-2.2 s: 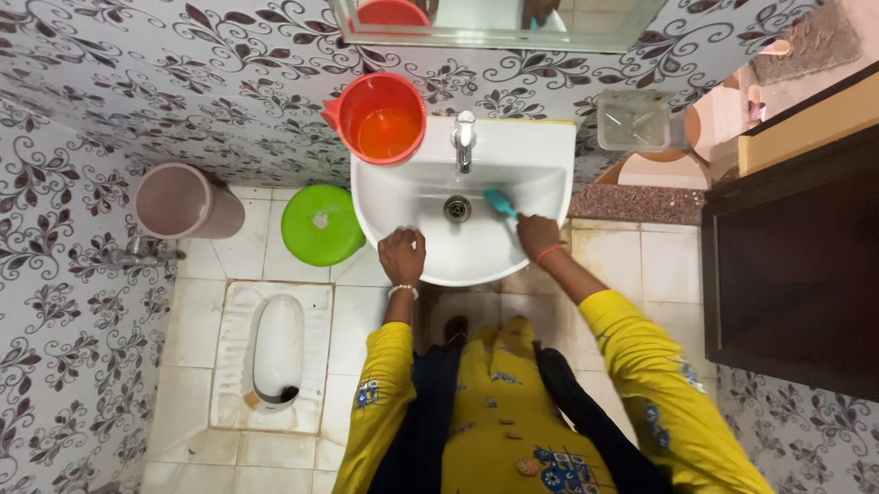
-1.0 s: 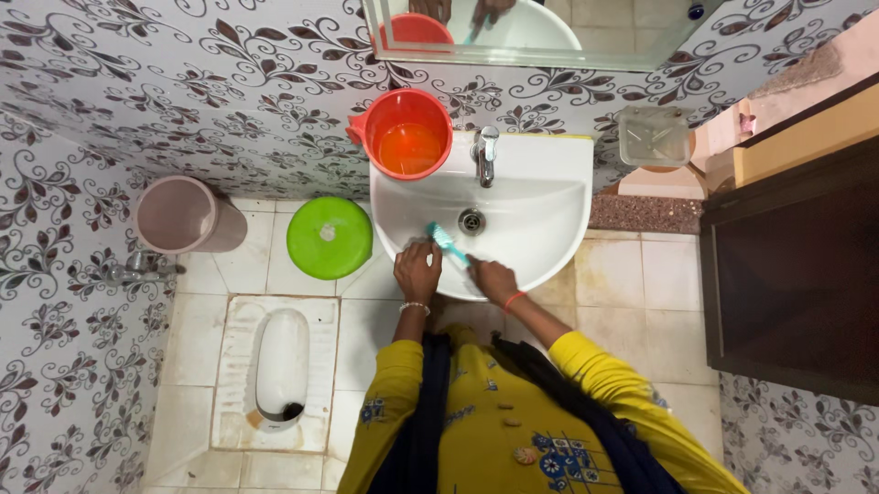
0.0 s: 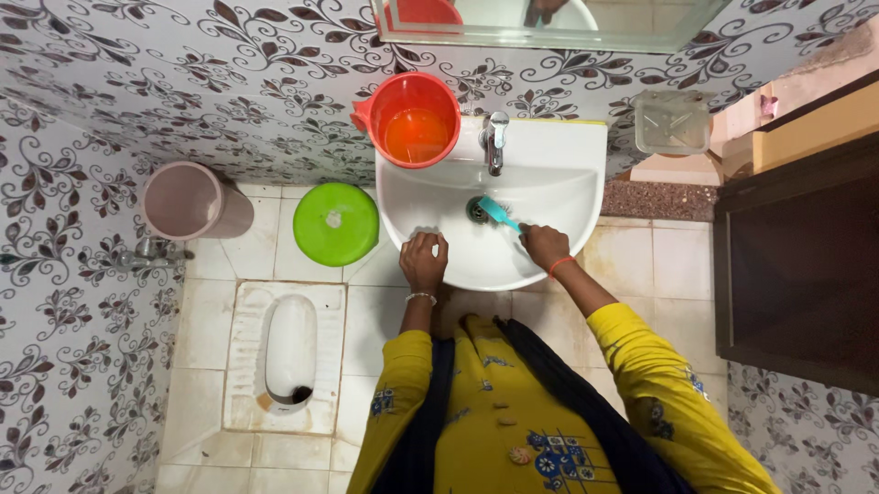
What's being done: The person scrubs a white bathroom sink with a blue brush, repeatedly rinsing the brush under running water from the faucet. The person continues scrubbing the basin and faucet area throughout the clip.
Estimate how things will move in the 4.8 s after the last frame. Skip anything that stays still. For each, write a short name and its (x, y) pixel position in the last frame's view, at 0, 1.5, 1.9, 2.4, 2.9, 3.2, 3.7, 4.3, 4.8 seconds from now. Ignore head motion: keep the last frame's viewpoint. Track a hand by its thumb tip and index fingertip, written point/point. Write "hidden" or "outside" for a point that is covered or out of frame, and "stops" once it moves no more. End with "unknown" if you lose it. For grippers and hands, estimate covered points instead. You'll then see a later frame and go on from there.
blue scrub brush: (500, 215) (481, 220) (476, 233) (469, 231) (515, 226) (460, 231) (482, 214) (509, 203) (504, 217)
right hand: (518, 240)/(517, 232) (497, 234)/(502, 228) (498, 249)/(497, 241) (484, 253)/(484, 249) (537, 243)/(539, 241) (486, 257)/(483, 244) (503, 239)/(503, 227) (526, 223)/(524, 215) (521, 239)/(518, 227)

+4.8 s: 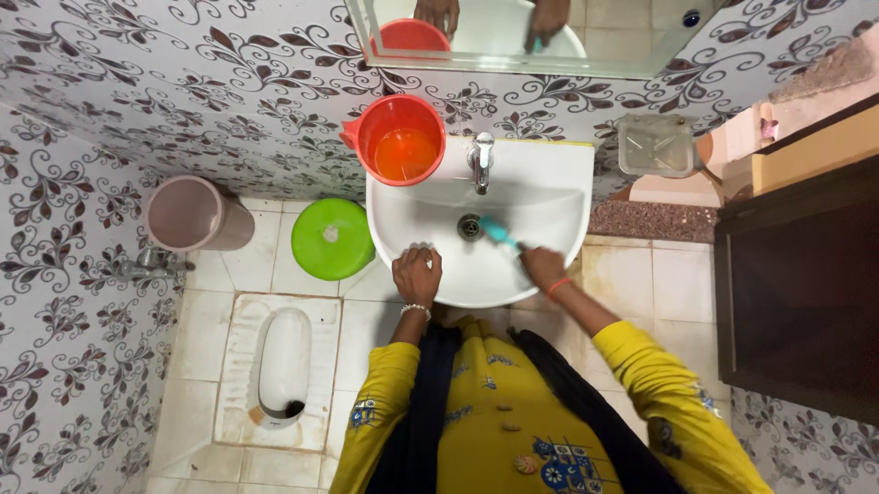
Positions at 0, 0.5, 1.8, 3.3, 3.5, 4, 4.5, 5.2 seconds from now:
blue scrub brush: (500, 236) (436, 252) (449, 256) (468, 251) (438, 253) (485, 246) (519, 226) (497, 238)
right hand: (516, 259)/(514, 247) (463, 278)/(462, 265) (470, 283)/(470, 271) (479, 272)/(483, 264) (459, 283)/(460, 268) (500, 264)/(502, 261) (528, 250)/(530, 247) (509, 262)/(511, 255)

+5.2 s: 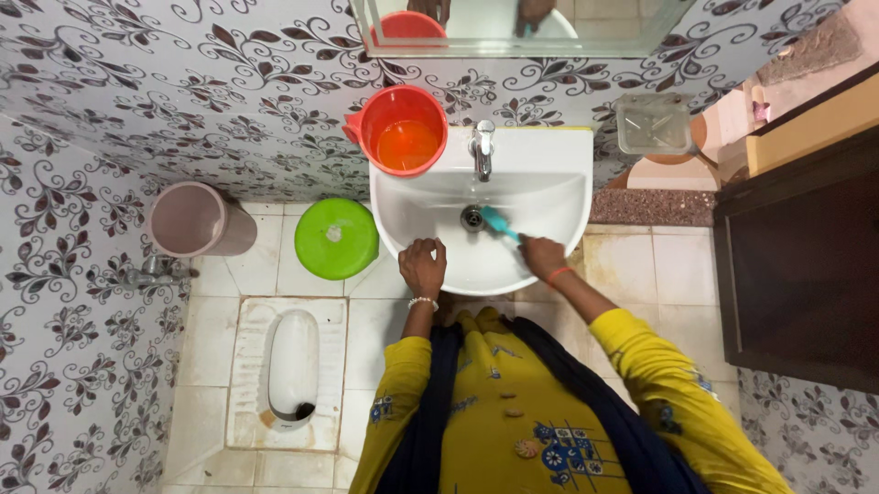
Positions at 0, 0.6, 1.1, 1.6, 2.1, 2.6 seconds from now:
blue scrub brush: (503, 226) (444, 241) (510, 209) (450, 211) (463, 211) (484, 214)
right hand: (516, 249)/(517, 242) (468, 269)/(469, 253) (526, 227)/(528, 219) (469, 231)/(468, 219) (483, 233)/(482, 221) (501, 229)/(506, 227)

